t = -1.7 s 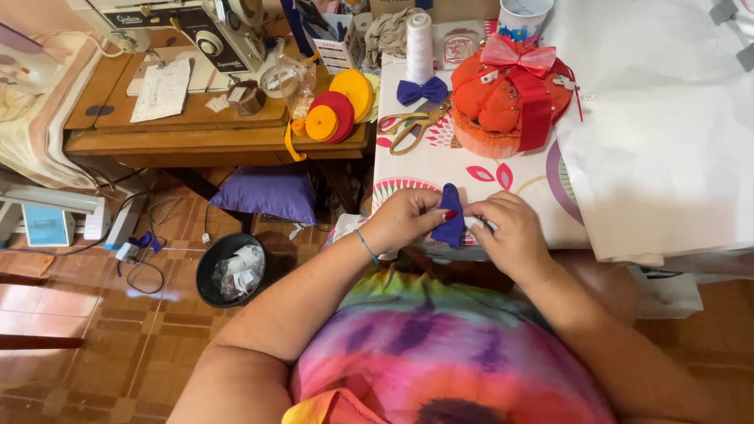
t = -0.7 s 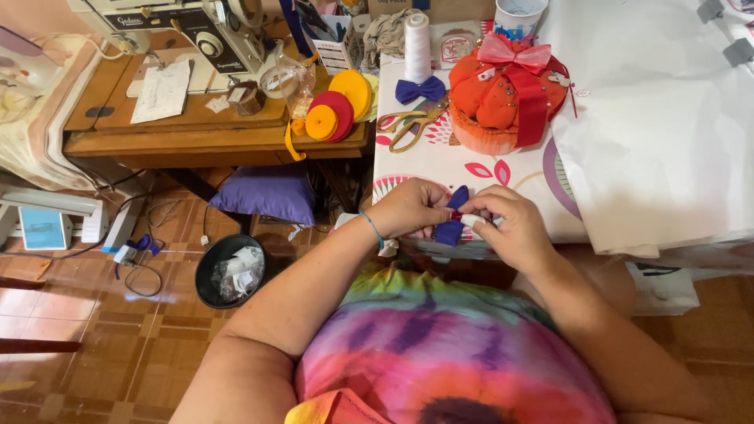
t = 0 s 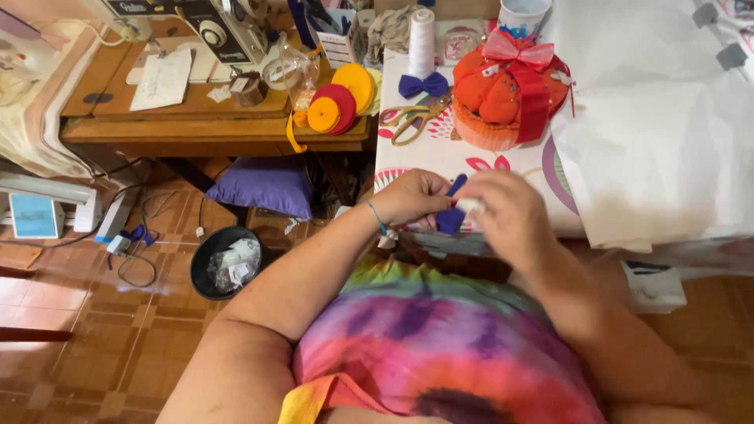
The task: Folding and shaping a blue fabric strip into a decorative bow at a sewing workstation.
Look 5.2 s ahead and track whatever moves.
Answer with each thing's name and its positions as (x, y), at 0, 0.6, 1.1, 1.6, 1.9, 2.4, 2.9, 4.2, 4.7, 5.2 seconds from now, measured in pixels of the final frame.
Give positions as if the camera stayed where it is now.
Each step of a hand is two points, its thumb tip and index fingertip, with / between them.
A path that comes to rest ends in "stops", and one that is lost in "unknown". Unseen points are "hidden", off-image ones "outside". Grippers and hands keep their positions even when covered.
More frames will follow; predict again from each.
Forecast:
blue fabric bow piece: (452, 206) (447, 199) (436, 205) (435, 207) (437, 207) (436, 208) (436, 204) (435, 205) (436, 209) (440, 211)
left hand: (450, 206)/(447, 211) (444, 202)/(447, 204) (426, 205)/(426, 205) (429, 203)/(427, 208) (427, 204)/(433, 202) (428, 209)/(435, 200) (425, 206)/(430, 197) (425, 204)/(430, 198) (427, 205)/(434, 203) (430, 207)/(439, 206)
right hand: (469, 206)/(462, 191) (523, 195)/(510, 185) (457, 202)/(447, 191) (500, 208)/(496, 202) (464, 210)/(453, 200) (456, 218)/(447, 208) (450, 213)/(442, 204) (457, 214)/(444, 201) (457, 214)/(448, 203) (457, 213)/(450, 205)

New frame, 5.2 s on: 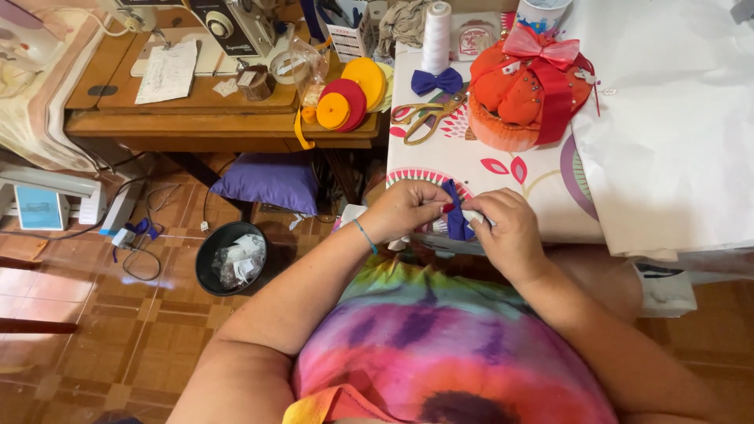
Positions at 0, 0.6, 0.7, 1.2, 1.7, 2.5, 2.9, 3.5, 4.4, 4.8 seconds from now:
blue fabric bow piece: (455, 212) (458, 211) (459, 210) (464, 208) (466, 207) (468, 208) (468, 208) (459, 204) (455, 226) (456, 231)
left hand: (444, 208)/(453, 207) (450, 212)/(455, 212) (452, 212)/(456, 212) (457, 209)/(460, 211) (455, 203)/(459, 209) (453, 208)/(461, 210) (454, 204)/(455, 210) (457, 209)/(450, 183) (459, 226)/(458, 223) (463, 235)/(461, 231)
right hand: (472, 215)/(465, 206) (474, 215)/(468, 207) (475, 215)/(468, 205) (478, 216)/(474, 205) (492, 207)/(487, 199) (516, 194)/(512, 187) (543, 196)/(537, 189) (484, 221)/(480, 209) (488, 212)/(481, 209) (481, 219)/(475, 220)

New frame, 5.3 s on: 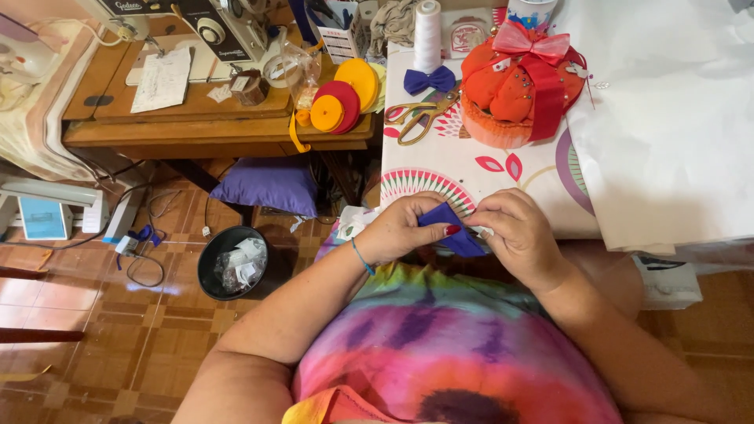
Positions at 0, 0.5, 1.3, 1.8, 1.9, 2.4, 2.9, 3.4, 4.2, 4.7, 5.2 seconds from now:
blue fabric bow piece: (452, 230) (452, 228) (452, 231) (453, 230) (453, 229) (451, 227) (449, 227) (447, 227) (449, 236) (445, 219) (437, 235)
left hand: (458, 233)/(457, 229) (459, 231)/(458, 228) (459, 237)/(457, 232) (457, 226)/(454, 223) (457, 226)/(454, 222) (456, 226)/(452, 223) (456, 226)/(452, 223) (453, 222)/(448, 220) (456, 231)/(459, 223) (443, 237)/(442, 212) (448, 243)/(442, 239)
right hand: (477, 220)/(469, 221) (475, 220)/(467, 219) (476, 222)/(467, 220) (478, 222)/(470, 220) (479, 221)/(470, 217) (471, 220)/(465, 217) (467, 221)/(464, 219) (466, 224)/(460, 219) (482, 223)/(471, 210) (476, 231)/(473, 220) (469, 247)/(463, 236)

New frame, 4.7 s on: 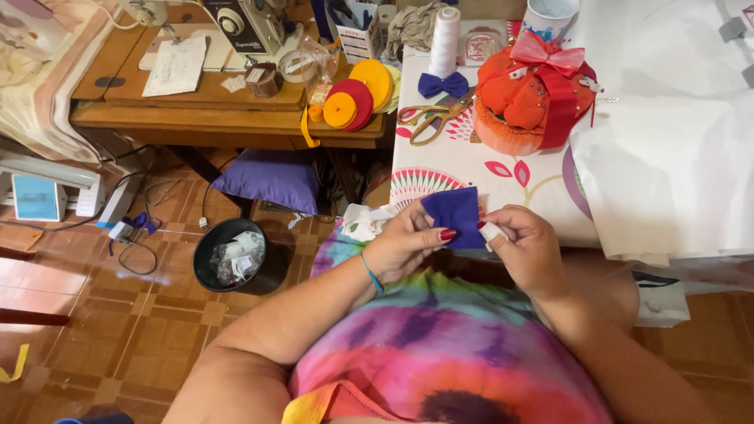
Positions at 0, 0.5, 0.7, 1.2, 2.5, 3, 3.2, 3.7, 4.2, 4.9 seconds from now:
blue fabric bow piece: (456, 217) (447, 232) (447, 235) (436, 226) (446, 234) (439, 229) (441, 231) (453, 231) (461, 239) (457, 225)
left hand: (455, 233)/(455, 209) (457, 242)/(450, 238) (453, 249)/(447, 243) (434, 235)/(438, 227) (452, 248)/(457, 241) (439, 239)/(443, 231) (444, 236)/(449, 233) (447, 242)/(451, 229) (456, 249)/(458, 230) (449, 226)/(451, 223)
right hand: (484, 231)/(483, 221) (478, 246)/(472, 235) (476, 248)/(473, 242) (482, 251)/(481, 251) (518, 243)/(505, 261) (473, 255)/(460, 261) (509, 237)/(494, 244) (475, 232)/(463, 237) (462, 244)/(461, 237) (456, 235)/(461, 228)

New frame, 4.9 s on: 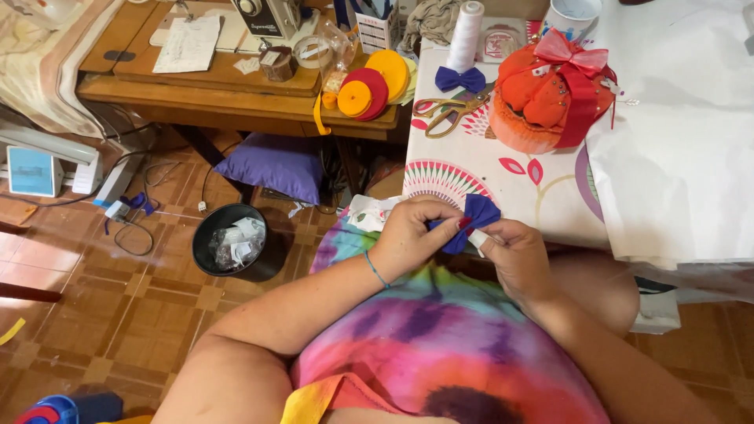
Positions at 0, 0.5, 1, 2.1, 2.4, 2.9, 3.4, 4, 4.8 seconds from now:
blue fabric bow piece: (468, 221) (477, 211) (482, 207) (487, 207) (487, 207) (474, 197) (487, 254) (466, 210) (472, 219)
left hand: (462, 221)/(464, 218) (471, 237)/(469, 205) (472, 226)/(471, 202) (477, 229)/(477, 204) (475, 224)/(476, 203) (460, 213)/(460, 198) (469, 260)/(474, 248) (457, 223)/(460, 206) (452, 235)/(456, 226)
right hand: (464, 232)/(470, 225) (474, 226)/(480, 224) (477, 223)/(480, 225) (484, 222)/(487, 225) (484, 222)/(486, 223) (470, 244)/(461, 227) (507, 224)/(491, 219) (475, 244)/(460, 229) (480, 243)/(473, 232)

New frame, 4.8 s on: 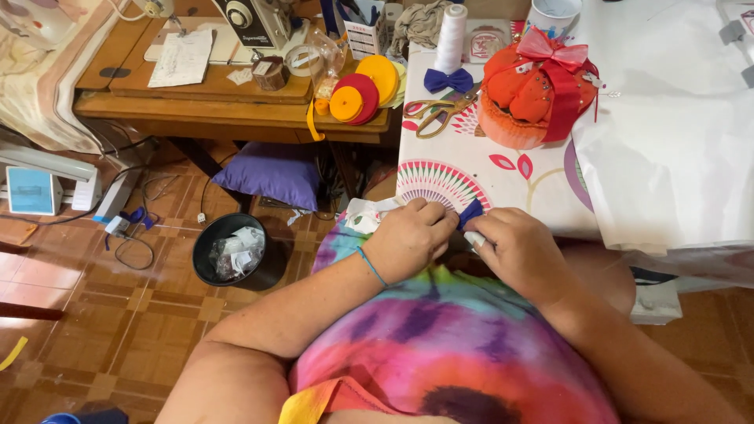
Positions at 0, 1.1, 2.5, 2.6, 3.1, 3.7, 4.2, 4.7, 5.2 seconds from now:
blue fabric bow piece: (468, 214) (462, 231) (464, 156) (472, 141) (471, 137) (482, 148) (486, 156) stops
left hand: (448, 231)/(451, 222) (456, 230)/(459, 239) (460, 165)/(462, 156) (468, 150)/(470, 143) (469, 158)/(471, 147) (487, 159)/(484, 155) (483, 168)/(482, 161) stops
right hand: (477, 237)/(469, 227) (472, 234)/(470, 234) (473, 214)/(445, 203) (482, 209)/(456, 180) (478, 178)/(470, 155) (497, 171)/(497, 161) (513, 171)/(508, 162) stops

